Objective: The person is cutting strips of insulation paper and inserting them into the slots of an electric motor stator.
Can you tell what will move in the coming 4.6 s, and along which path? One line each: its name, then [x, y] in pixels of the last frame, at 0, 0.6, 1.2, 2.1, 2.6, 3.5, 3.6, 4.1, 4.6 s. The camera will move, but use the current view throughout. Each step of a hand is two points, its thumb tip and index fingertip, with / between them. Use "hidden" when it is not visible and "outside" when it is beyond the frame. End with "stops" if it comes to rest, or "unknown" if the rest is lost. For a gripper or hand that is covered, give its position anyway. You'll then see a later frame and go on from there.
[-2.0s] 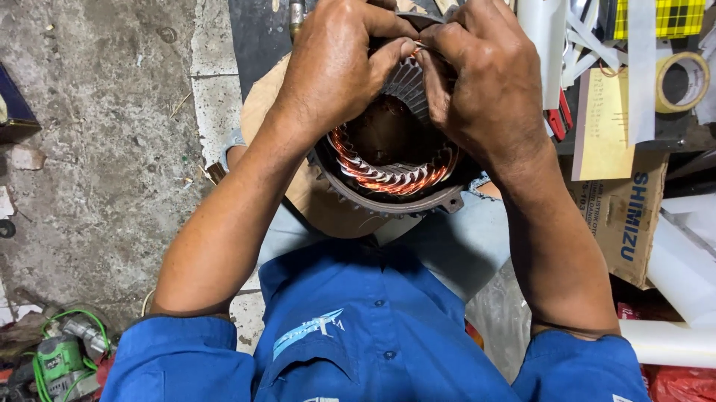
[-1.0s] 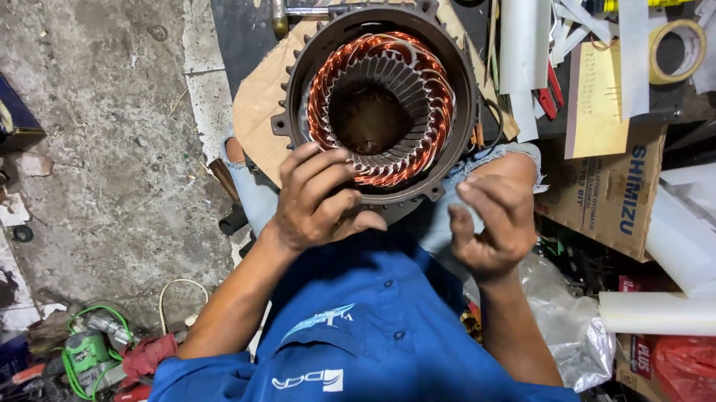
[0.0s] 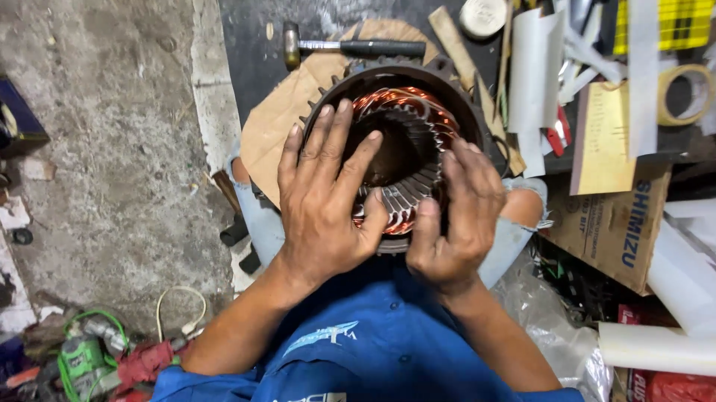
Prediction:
motor stator with copper windings: [394, 156] [390, 157] [369, 206] [367, 211] [373, 205] [389, 194] [390, 195] [388, 199] [382, 179]
orange-handled scissors: [483, 156] [483, 156] [483, 156] [483, 156] [483, 156] [480, 142] [485, 145] [522, 171] [531, 171]
left hand: [375, 193]/[376, 133] [348, 246]/[357, 223] [293, 211]/[290, 202] [296, 185]/[296, 175] [345, 218]/[344, 211] [349, 221]/[353, 210] [346, 221]/[354, 208] [349, 227]/[353, 214] [420, 219]/[425, 209]
right hand: [425, 201]/[446, 154] [441, 213]/[428, 201] [427, 233]/[417, 229] [426, 232]/[415, 228] [505, 195]/[502, 182] [473, 156]/[488, 140] [480, 165]/[496, 141] [512, 191]/[523, 181] [514, 185]/[537, 190]

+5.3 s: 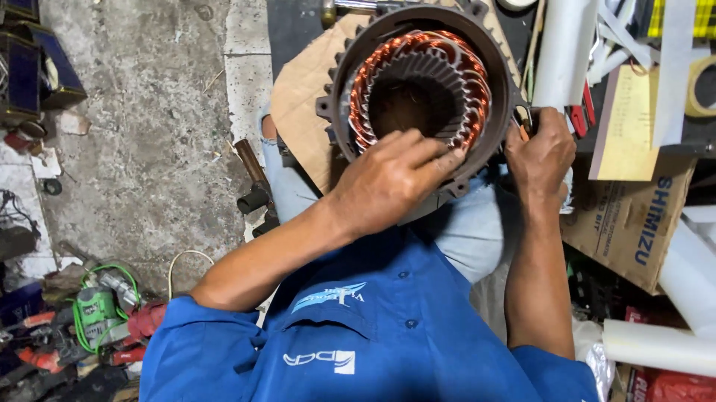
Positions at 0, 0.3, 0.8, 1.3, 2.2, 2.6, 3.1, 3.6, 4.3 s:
motor stator with copper windings: [418, 98] [412, 108] [394, 102] [392, 100] [413, 79] [417, 78] [417, 78] [414, 91] [401, 103]
orange-handled scissors: [522, 118] [528, 133] [558, 127] [601, 129] [501, 97] [496, 97] [499, 102] stops
left hand: [440, 169]/[457, 150] [330, 129]/[342, 114] [325, 142]/[338, 120] [339, 156]/[348, 143] [436, 150]/[436, 125] [442, 149]/[439, 133] [440, 151]/[441, 138] [438, 165]/[435, 152] [428, 109]/[438, 41]
right hand: [512, 119]/[533, 125] [515, 123]/[531, 118] [529, 119]/[550, 120] [577, 129]/[600, 140] [500, 106]/[515, 116] [495, 111]/[507, 113] [443, 171]/[446, 138] [445, 194]/[443, 149] [438, 107]/[456, 55]

